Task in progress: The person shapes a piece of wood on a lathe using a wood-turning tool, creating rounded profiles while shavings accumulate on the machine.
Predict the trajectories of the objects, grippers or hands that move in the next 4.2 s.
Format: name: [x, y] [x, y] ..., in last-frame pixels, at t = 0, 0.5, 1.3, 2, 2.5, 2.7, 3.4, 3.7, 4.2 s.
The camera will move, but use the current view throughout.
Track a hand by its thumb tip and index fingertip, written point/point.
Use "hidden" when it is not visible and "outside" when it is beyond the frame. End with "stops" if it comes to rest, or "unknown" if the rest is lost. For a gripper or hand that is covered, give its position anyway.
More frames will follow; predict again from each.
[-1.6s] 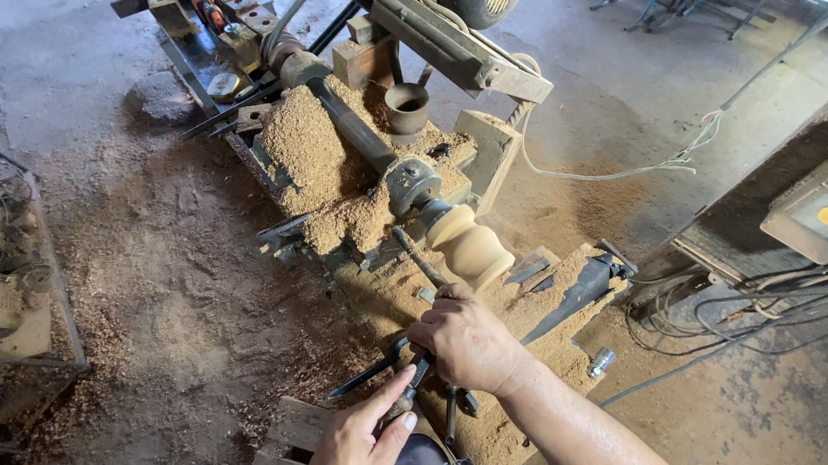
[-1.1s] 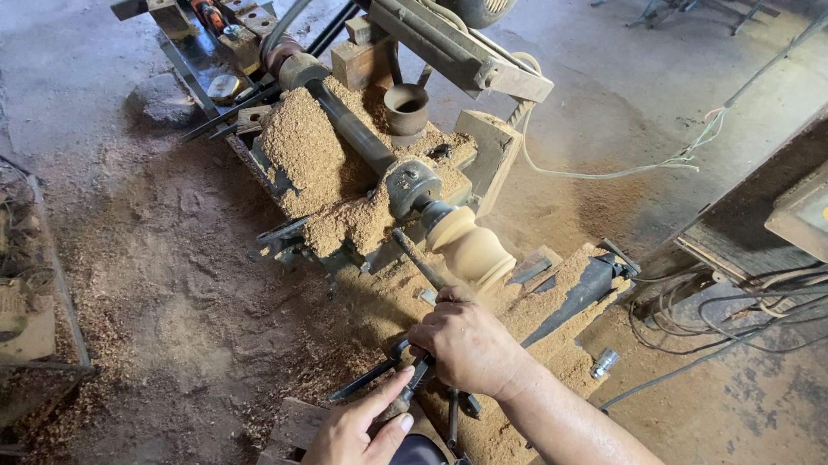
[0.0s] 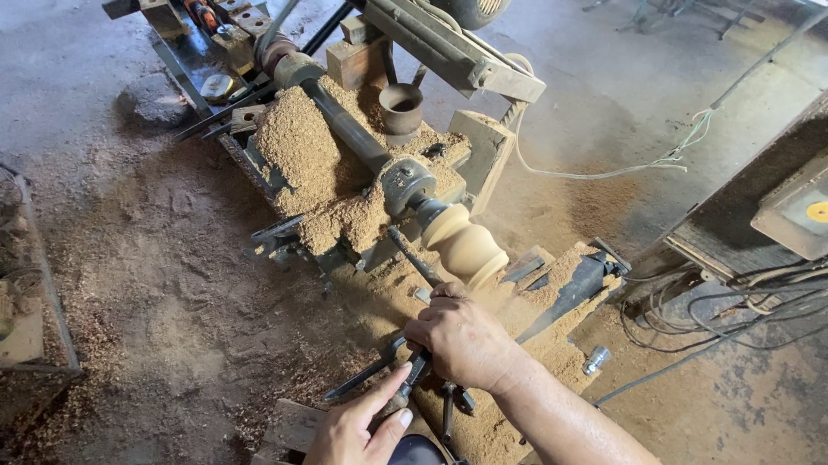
right hand: [420, 347]/[425, 346] [421, 344]/[422, 341] [420, 349]/[421, 346] [427, 347]/[423, 344] [419, 338]/[413, 335] [414, 338]/[406, 334] [422, 341]/[419, 338] [423, 341]/[410, 333] [422, 343]/[420, 341]

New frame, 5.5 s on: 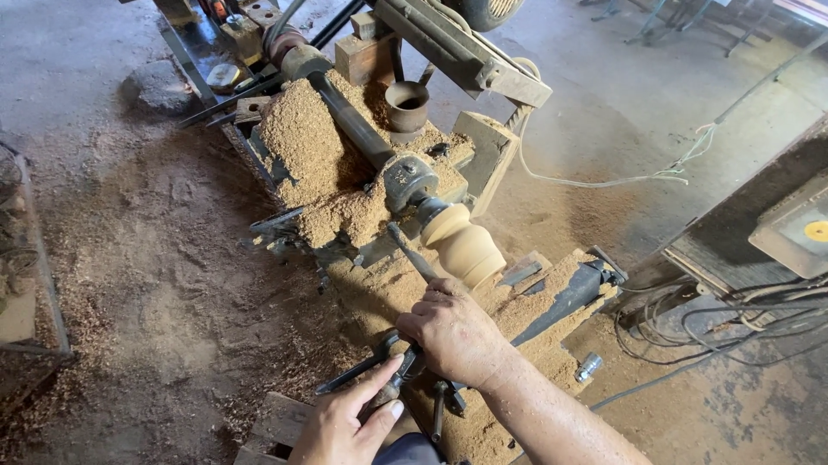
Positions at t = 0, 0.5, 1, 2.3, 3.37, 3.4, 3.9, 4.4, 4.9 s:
left hand: [397, 407]/[400, 355] [387, 403]/[397, 353] [379, 401]/[397, 351] [396, 402]/[402, 348] [382, 398]/[401, 347] [382, 398]/[402, 348] [384, 397]/[400, 348] [403, 395]/[404, 344] [397, 401]/[404, 350]
right hand: [409, 338]/[414, 337] [416, 339]/[419, 339] [416, 335]/[417, 339] [404, 328]/[416, 333] [409, 333]/[415, 336] [409, 332]/[414, 336] [392, 323]/[418, 333] [407, 323]/[412, 328] [411, 330]/[417, 332]

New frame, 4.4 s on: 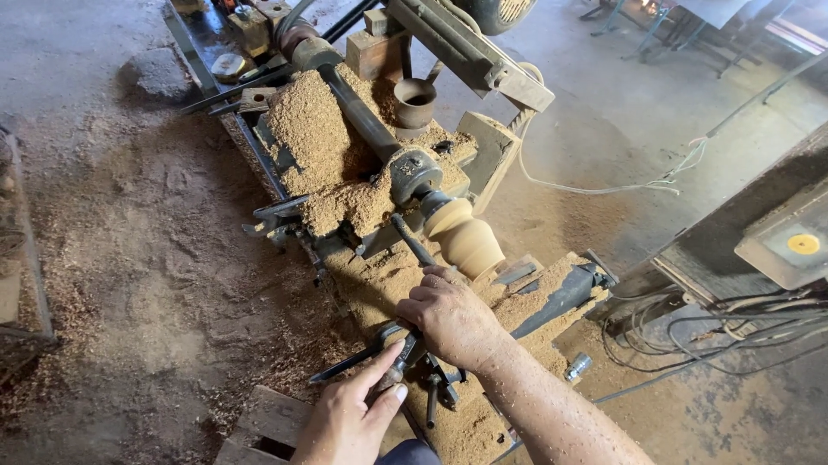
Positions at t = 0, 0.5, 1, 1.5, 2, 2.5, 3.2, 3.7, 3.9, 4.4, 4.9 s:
left hand: [400, 388]/[402, 338] [394, 393]/[402, 343] [388, 395]/[400, 343] [382, 393]/[402, 343] [385, 386]/[401, 337] [384, 395]/[397, 343] [404, 402]/[400, 346] [406, 393]/[404, 347] [406, 392]/[403, 349] [402, 395]/[401, 345] [398, 399]/[404, 348]

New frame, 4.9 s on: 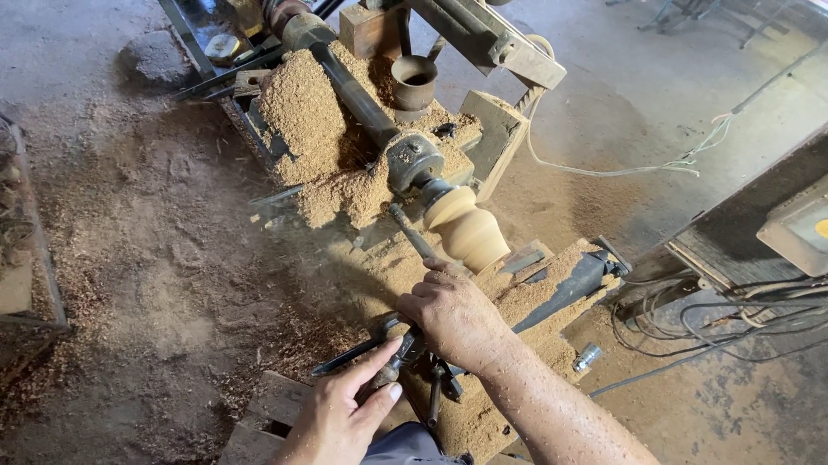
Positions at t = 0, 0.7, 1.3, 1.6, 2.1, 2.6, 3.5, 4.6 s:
left hand: [393, 390]/[399, 339] [385, 390]/[401, 336] [384, 384]/[402, 330] [382, 380]/[400, 330] [381, 379]/[399, 329] [388, 387]/[396, 335] [403, 385]/[401, 337] [409, 380]/[402, 331]
right hand: [406, 311]/[412, 319] [400, 312]/[412, 319] [400, 315]/[416, 321] [401, 311]/[417, 320] [397, 310]/[415, 317] [404, 310]/[410, 318] [390, 301]/[409, 314] [393, 298]/[410, 310]

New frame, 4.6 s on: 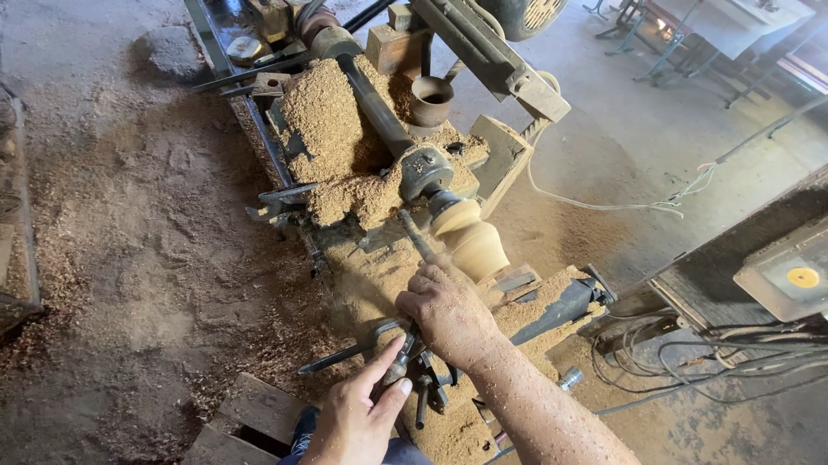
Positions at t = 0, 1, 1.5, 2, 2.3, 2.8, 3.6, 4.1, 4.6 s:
wood-turning chisel: [409, 340] [397, 338] [400, 337] [399, 336] [399, 332] [397, 330] [397, 328] [393, 330] [392, 334]
left hand: [405, 384]/[402, 336] [384, 373]/[392, 334] [385, 376]/[395, 332] [386, 372]/[396, 330] [386, 371]/[395, 327] [385, 366]/[395, 325] [384, 365]/[394, 323] [379, 370]/[389, 325] [373, 375]/[388, 330]
right hand: [398, 302]/[413, 315] [393, 318]/[393, 314] [395, 320]/[398, 315] [398, 311]/[389, 307] [391, 311]/[397, 310] [406, 303]/[402, 305] [386, 304]/[398, 306] [382, 308]/[392, 301] [386, 311]/[392, 307]

